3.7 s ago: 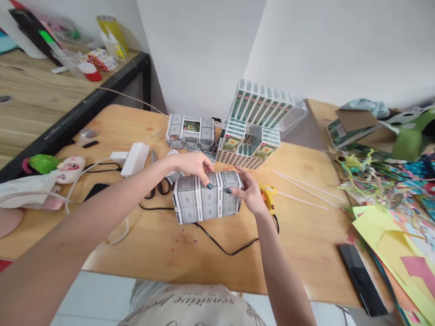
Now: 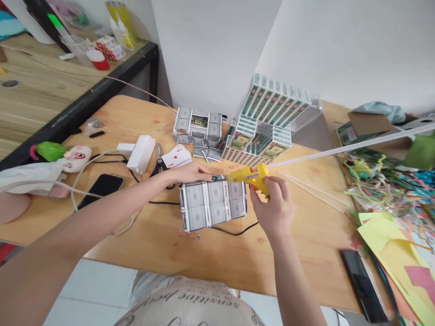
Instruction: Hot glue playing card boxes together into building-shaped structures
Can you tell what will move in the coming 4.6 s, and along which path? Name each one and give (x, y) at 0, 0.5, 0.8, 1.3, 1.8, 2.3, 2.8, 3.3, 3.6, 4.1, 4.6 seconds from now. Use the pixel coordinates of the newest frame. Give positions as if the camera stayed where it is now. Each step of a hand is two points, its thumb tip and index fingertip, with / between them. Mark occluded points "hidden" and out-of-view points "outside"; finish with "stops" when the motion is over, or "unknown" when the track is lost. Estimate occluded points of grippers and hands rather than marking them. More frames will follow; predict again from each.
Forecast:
yellow hot glue gun: (253, 176) (251, 176) (249, 176) (247, 175) (241, 175) (238, 175) (232, 176) (281, 182) (272, 193) stops
left hand: (214, 180)/(216, 182) (214, 181)/(215, 182) (214, 181)/(216, 182) (214, 180)/(218, 178) (215, 179)/(218, 179) (214, 179)/(218, 180) (216, 180)/(218, 184) (216, 181)/(220, 180) (215, 177)/(218, 174) stops
right hand: (256, 186)/(262, 182) (255, 186)/(260, 182) (252, 186)/(258, 182) (251, 185)/(256, 182) (247, 186)/(250, 181) (245, 186)/(247, 181) (241, 187)/(242, 181) (273, 191)/(289, 192) (267, 196)/(276, 200) (217, 194)/(250, 176) (215, 190)/(247, 175)

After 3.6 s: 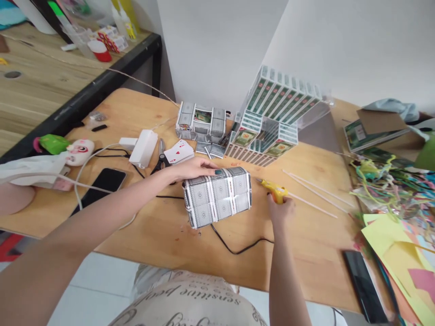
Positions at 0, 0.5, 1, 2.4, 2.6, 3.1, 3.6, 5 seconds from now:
grey playing-card box structure: (217, 197) (215, 194) (214, 193) (212, 195) (212, 195) (213, 197) (213, 197) (207, 199)
left hand: (218, 174)/(220, 170) (220, 177)/(220, 169) (218, 179)/(217, 170) (217, 182)/(214, 169) (218, 183)/(215, 169) (222, 194)/(218, 176) (224, 197)/(220, 178) (217, 205)/(224, 180)
right hand: (270, 194)/(279, 198) (220, 191)/(253, 174) (218, 187)/(250, 172) (219, 187)/(241, 177) (219, 189)/(242, 178) (222, 200)/(239, 165) (230, 192)/(234, 167) (229, 194)/(224, 183)

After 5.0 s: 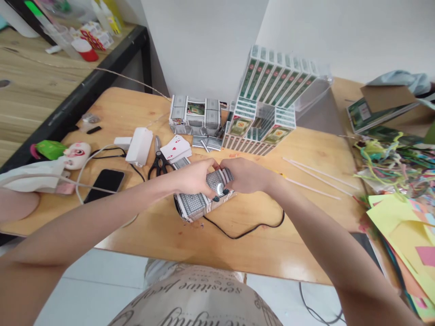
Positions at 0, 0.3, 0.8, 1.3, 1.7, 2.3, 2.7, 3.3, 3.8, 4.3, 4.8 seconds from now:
grey playing-card box structure: (205, 192) (205, 192) (204, 192) (204, 192) (204, 192) (228, 176) (246, 175) (249, 176) (249, 175) (245, 174) (243, 173)
left hand: (215, 197)/(221, 172) (215, 196)/(221, 173) (216, 197)/(223, 171) (214, 198)/(224, 177) (214, 198)/(223, 179) (215, 181)/(226, 158) (222, 191)/(223, 152) (214, 190)/(225, 156) (212, 191)/(224, 158) (214, 193)/(224, 161) (213, 189)/(219, 163)
right hand: (227, 185)/(221, 175) (227, 186)/(220, 176) (223, 190)/(216, 171) stops

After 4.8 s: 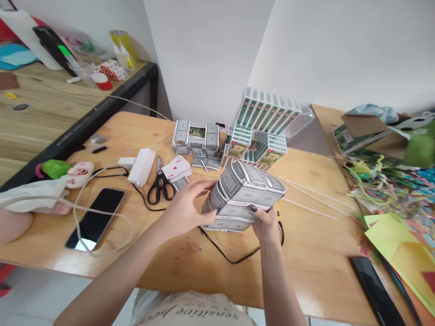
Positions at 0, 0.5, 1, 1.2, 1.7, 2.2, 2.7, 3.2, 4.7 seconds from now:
grey playing-card box structure: (242, 195) (241, 196) (237, 198) (231, 196) (213, 195) (214, 195) (212, 194) (236, 185) (249, 185)
yellow hot glue gun: (276, 197) (276, 197) (276, 197) (276, 197) (270, 195) (271, 195) (273, 195) (274, 198) (294, 197)
left hand: (213, 211)/(220, 184) (212, 212)/(218, 189) (213, 210)/(217, 186) (210, 218)/(209, 182) (208, 205)/(203, 182) (208, 204)/(201, 184) (201, 198)/(196, 186) (214, 214)/(209, 182) (213, 218)/(214, 188)
right hand: (251, 206)/(257, 187) (250, 206)/(255, 188) (249, 202)/(253, 191) (245, 195)/(244, 189) (265, 197)/(278, 196) (265, 201)/(279, 202) (261, 199)/(265, 201) (261, 205)/(259, 195) (269, 204)/(271, 189)

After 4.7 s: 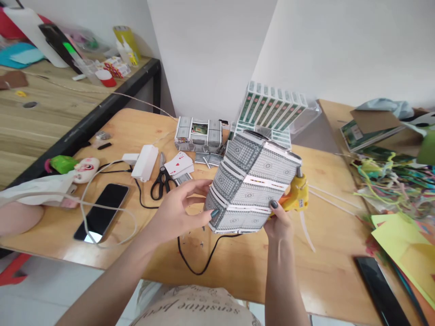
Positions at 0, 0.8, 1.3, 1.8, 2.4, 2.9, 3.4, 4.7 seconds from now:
grey playing-card box structure: (250, 182) (250, 184) (239, 182) (233, 184) (242, 182) (247, 181) (246, 182) (244, 184)
yellow hot glue gun: (296, 194) (295, 194) (277, 189) (270, 191) (279, 194) (280, 196) (280, 195) (280, 192)
left hand: (214, 214)/(215, 184) (213, 216)/(218, 190) (212, 212)/(215, 192) (211, 209)/(211, 191) (220, 210)/(215, 183) (220, 207)/(219, 184) (219, 210)/(220, 188) (215, 211)/(221, 193)
right hand: (271, 201)/(273, 186) (269, 202)/(274, 198) (257, 195)/(262, 190) (253, 197)/(258, 192) (257, 199)/(263, 191) (258, 200)/(265, 197) (260, 201)/(266, 196) (259, 200)/(266, 193)

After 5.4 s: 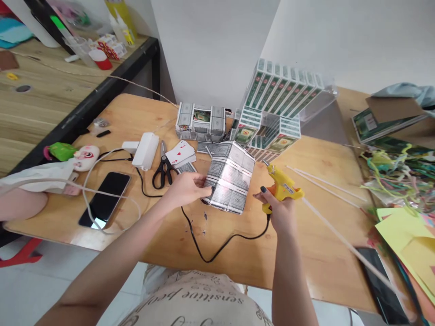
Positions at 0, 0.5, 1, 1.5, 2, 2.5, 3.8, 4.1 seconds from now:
grey playing-card box structure: (230, 177) (231, 184) (233, 184) stops
yellow hot glue gun: (283, 186) (264, 197) (246, 200) (243, 197) (244, 196) (245, 196) (249, 191) (250, 191)
left hand: (210, 191)/(214, 186) (211, 191)/(213, 194) (215, 192)/(217, 194) (217, 192)/(217, 194) stops
right hand: (263, 188)/(265, 191) (251, 206)/(253, 209) (243, 210)/(245, 210) (244, 208)/(245, 207) (245, 207)/(243, 205) (245, 207)/(245, 205) (248, 200)/(249, 201) (248, 200)/(250, 201)

